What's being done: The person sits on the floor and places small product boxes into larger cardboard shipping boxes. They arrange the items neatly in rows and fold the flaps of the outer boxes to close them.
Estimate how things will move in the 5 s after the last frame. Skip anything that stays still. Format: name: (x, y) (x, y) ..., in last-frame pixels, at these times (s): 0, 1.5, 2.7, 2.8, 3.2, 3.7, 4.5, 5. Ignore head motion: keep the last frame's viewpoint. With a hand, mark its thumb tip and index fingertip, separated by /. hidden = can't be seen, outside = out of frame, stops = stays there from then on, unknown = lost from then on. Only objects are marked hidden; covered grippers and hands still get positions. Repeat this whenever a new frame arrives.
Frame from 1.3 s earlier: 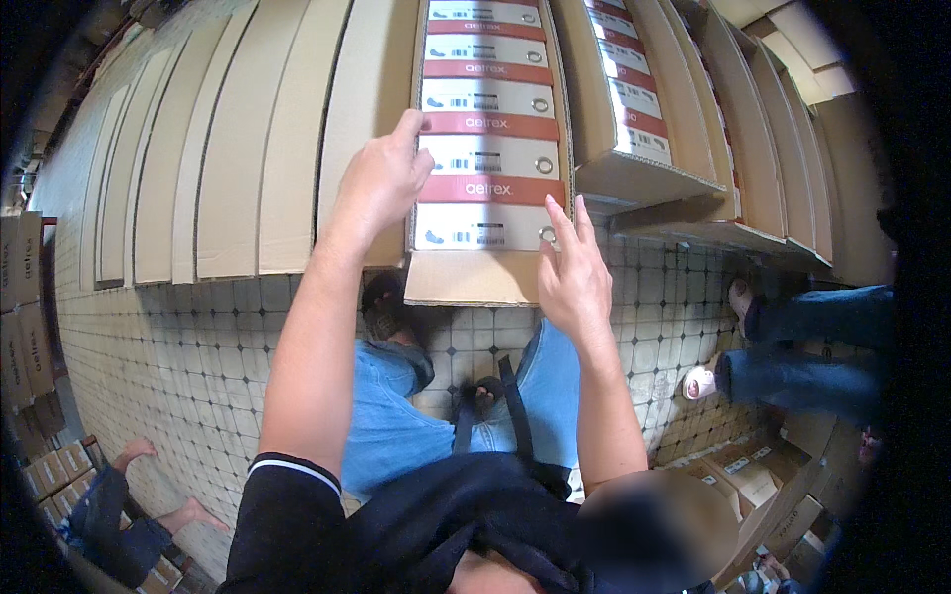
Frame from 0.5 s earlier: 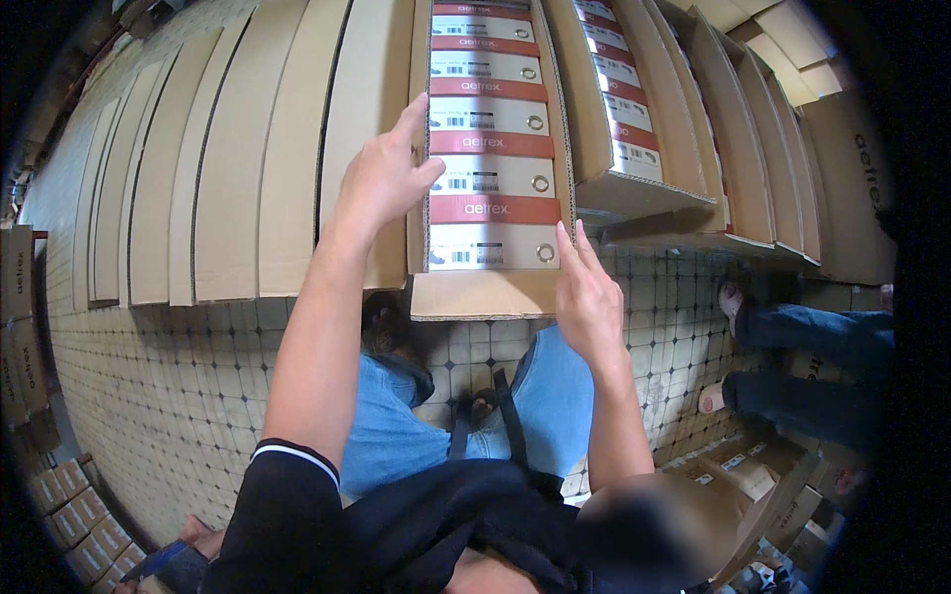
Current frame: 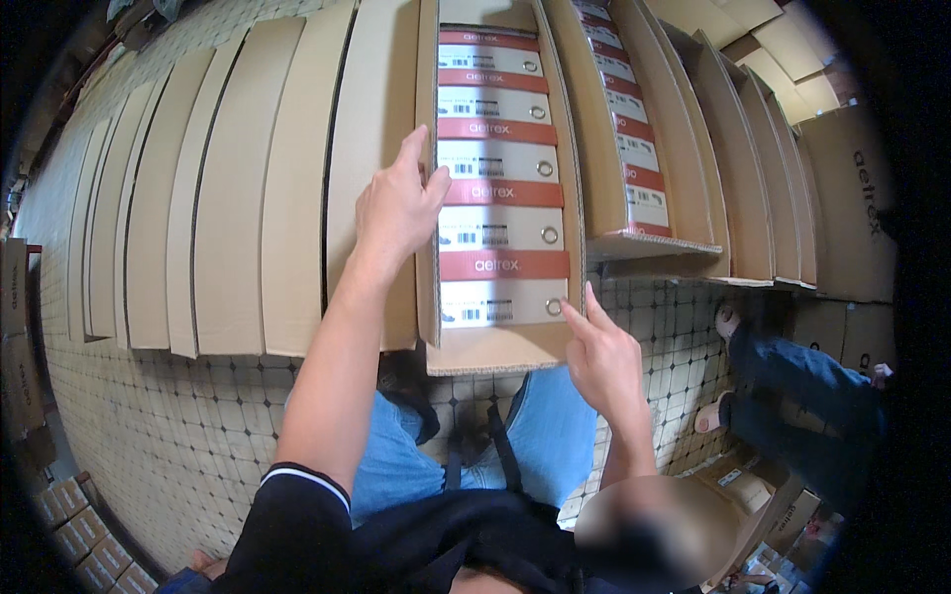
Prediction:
cardboard shipping carton of shoe boxes: (499, 187) (498, 147) (492, 157) stops
cardboard shipping carton of shoe boxes: (331, 181) (331, 181) (331, 181) (331, 181) (331, 181) (312, 151) (325, 182) (334, 191)
left hand: (445, 174)/(416, 131) (440, 166)/(425, 128) (387, 300)/(365, 252) (395, 286)/(380, 242) (361, 267)/(361, 241) (346, 219)/(333, 190) (333, 346)/(318, 265) (294, 331)/(274, 310)
right hand: (579, 340)/(567, 303) outside (390, 346)/(390, 301) (399, 340)/(401, 296) (401, 342)/(408, 312) (367, 292)/(381, 301) (350, 353)/(351, 302) (406, 324)/(402, 316)

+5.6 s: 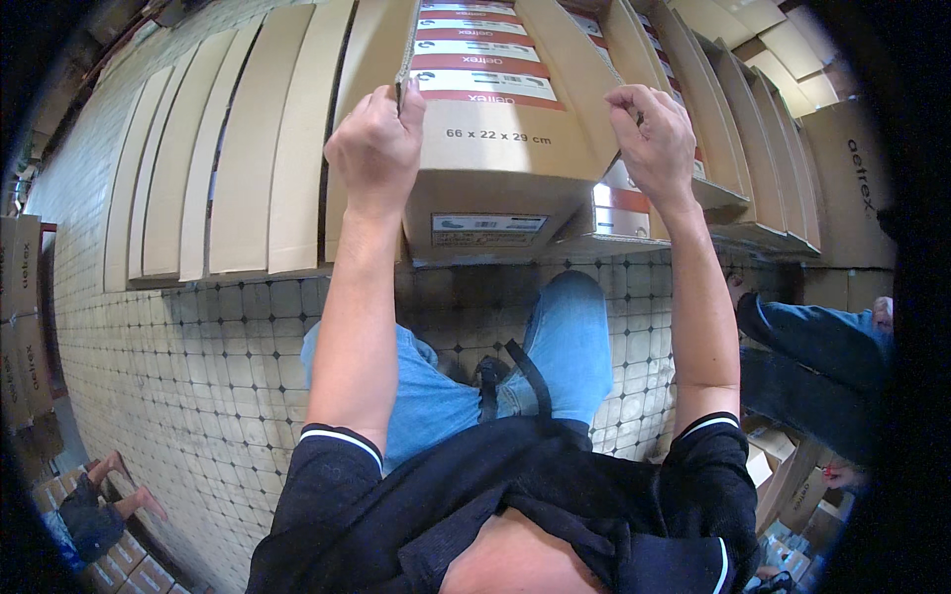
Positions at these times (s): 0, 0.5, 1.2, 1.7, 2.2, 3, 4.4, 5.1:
cardboard shipping carton of shoe boxes: (487, 111) (486, 112) (489, 107) (490, 109) (487, 118) (484, 135) (486, 129) (481, 141)
left hand: (415, 86)/(396, 108) (417, 85)/(397, 108) (425, 82)/(402, 106) (432, 102)/(401, 111) (453, 167)/(427, 130) (427, 176)/(429, 169) (443, 144)/(418, 91) (414, 118)/(401, 86)
right hand: (616, 107)/(615, 96) (608, 102)/(607, 91) (444, 117)/(464, 108) (449, 126)/(466, 108) (452, 198)/(461, 176) (469, 285)/(477, 258) (572, 172)/(585, 157) (575, 177)/(585, 167)

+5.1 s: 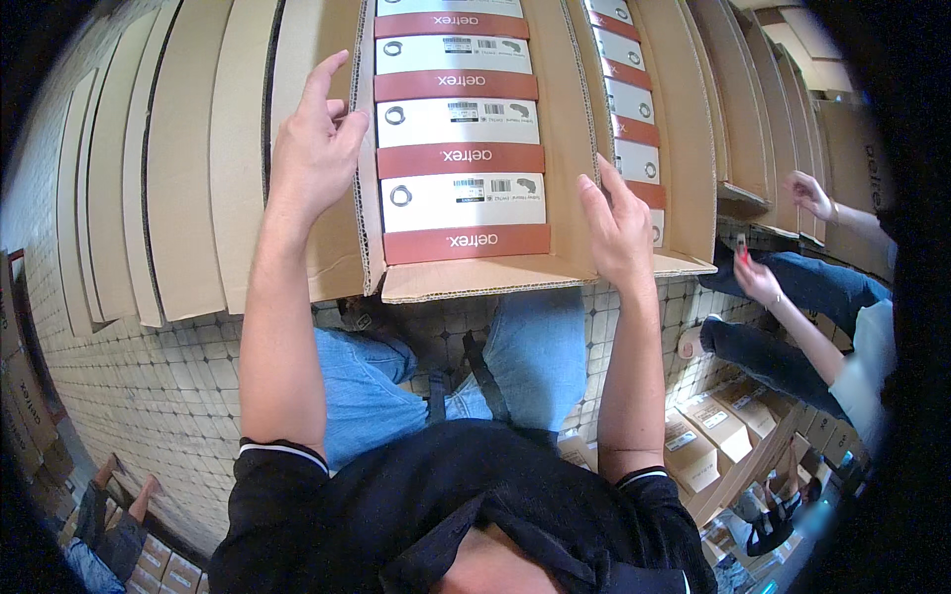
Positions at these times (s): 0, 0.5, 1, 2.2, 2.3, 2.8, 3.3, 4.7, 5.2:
cardboard shipping carton of shoe boxes: (461, 122) (460, 124) (457, 76) (454, 51) (452, 42) (449, 2) (454, 25) (457, 74) (457, 74)
cardboard shipping carton of shoe boxes: (267, 134) (267, 134) (267, 134) (267, 134) (267, 134) (267, 134) (267, 134) (304, 69) (293, 115)
left hand: (366, 108)/(346, 60) (369, 112)/(357, 74) (381, 107)/(365, 55) (363, 6)/(348, 9) (366, 2)/(352, 1) outside (392, 1)/outside (268, 276)/(238, 217) (174, 256)/(183, 245)
right hand: (584, 181)/(594, 159) (588, 183)/(598, 160) (576, 209)/(587, 181) outside outside outside (388, 445)/(402, 432) (314, 254)/(317, 202) (350, 219)/(371, 230)

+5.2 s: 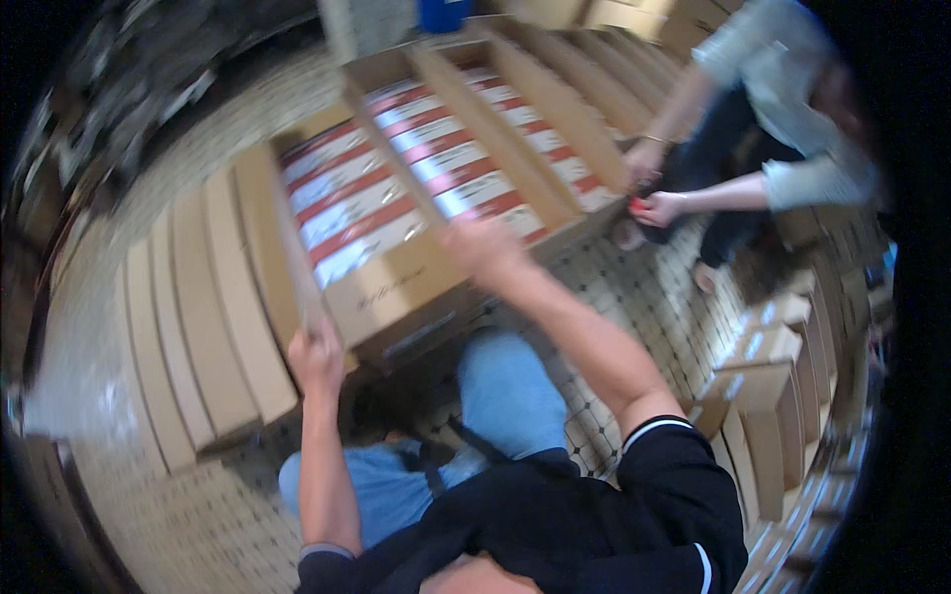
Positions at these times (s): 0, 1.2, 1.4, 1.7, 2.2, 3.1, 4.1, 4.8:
left hand: (320, 314)/(320, 315) (314, 275)/(292, 268) (360, 316)/(326, 266) (357, 314)/(346, 308) (338, 317)/(335, 316) (335, 322)/(334, 319) (327, 294)/(323, 289) (320, 309)/(316, 308)
right hand: (446, 238)/(457, 246) (424, 220)/(427, 198) (435, 279)/(438, 250) (376, 309)/(364, 287) (397, 360)/(395, 340) (427, 219)/(428, 200) (328, 153)/(330, 142) (314, 76)/(303, 95)

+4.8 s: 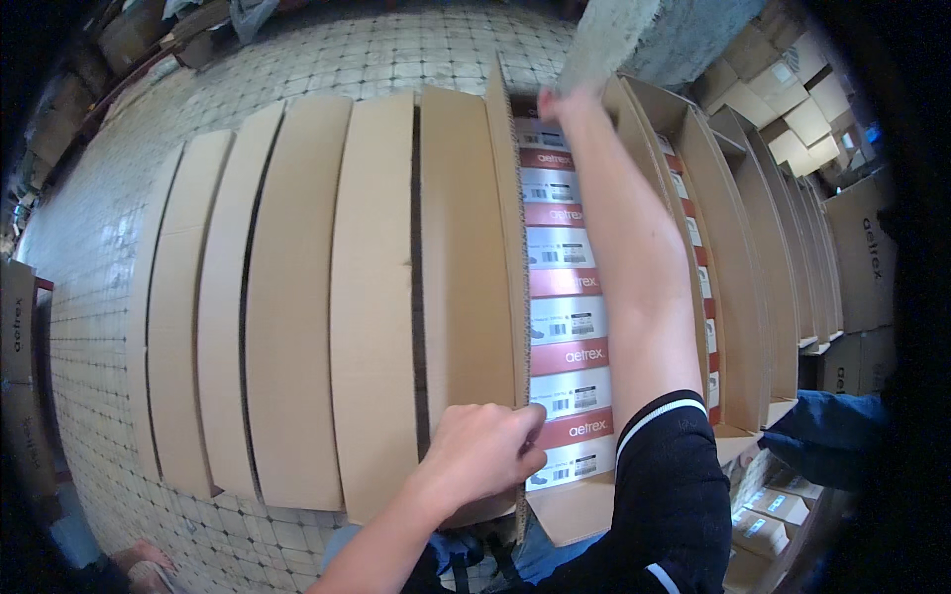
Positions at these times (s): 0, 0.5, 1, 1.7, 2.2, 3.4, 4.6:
cardboard shipping carton of shoe boxes: (687, 245) (687, 245) (687, 245) (599, 294) (605, 278) stops
cardboard shipping carton of shoe boxes: (565, 290) (580, 319) (608, 363) hidden hidden hidden hidden
cardboard shipping carton of shoe boxes: (416, 290) (416, 290) (416, 290) (423, 312) (436, 325) (439, 301) (426, 322)
left hand: (533, 450)/(520, 438) (525, 444)/(512, 433) (529, 491)/(532, 425) (374, 490)/(353, 478) (364, 488)/(346, 481) (342, 451)/(315, 423) (339, 458)/(343, 450)
right hand: (602, 63)/(564, 71) (558, 105)/(539, 148) (549, 531)/(550, 516) (549, 534)/(552, 523) (504, 483)/(477, 459) (544, 434)/(538, 396) (435, 515)/(449, 497)

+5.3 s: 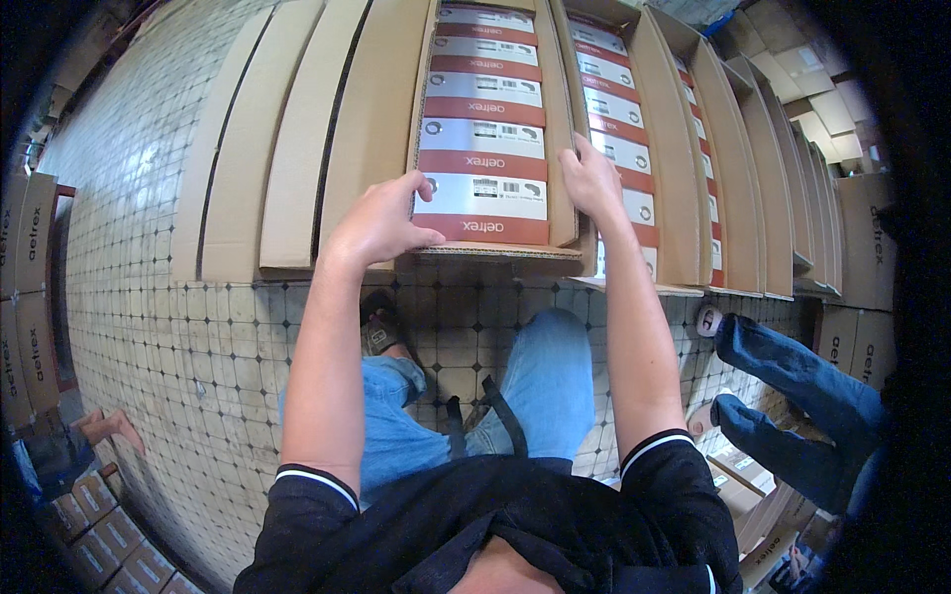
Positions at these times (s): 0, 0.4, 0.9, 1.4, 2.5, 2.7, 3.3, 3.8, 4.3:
cardboard shipping carton of shoe boxes: (484, 134) (486, 128) (488, 113) (492, 108) (478, 83) (484, 98) (495, 109) (491, 105) (488, 103)
left hand: (440, 241)/(420, 199) (439, 238)/(423, 202) (441, 233)/(425, 205) (432, 165)/(434, 143) (431, 178)/(433, 153) (435, 173)/(435, 151) (319, 287)/(318, 253) (315, 247)/(310, 194) (304, 273)/(295, 209)
right hand: (566, 151)/(572, 135) (565, 152)/(571, 137) (563, 154)/(575, 139) (548, 108)/(576, 85) unknown

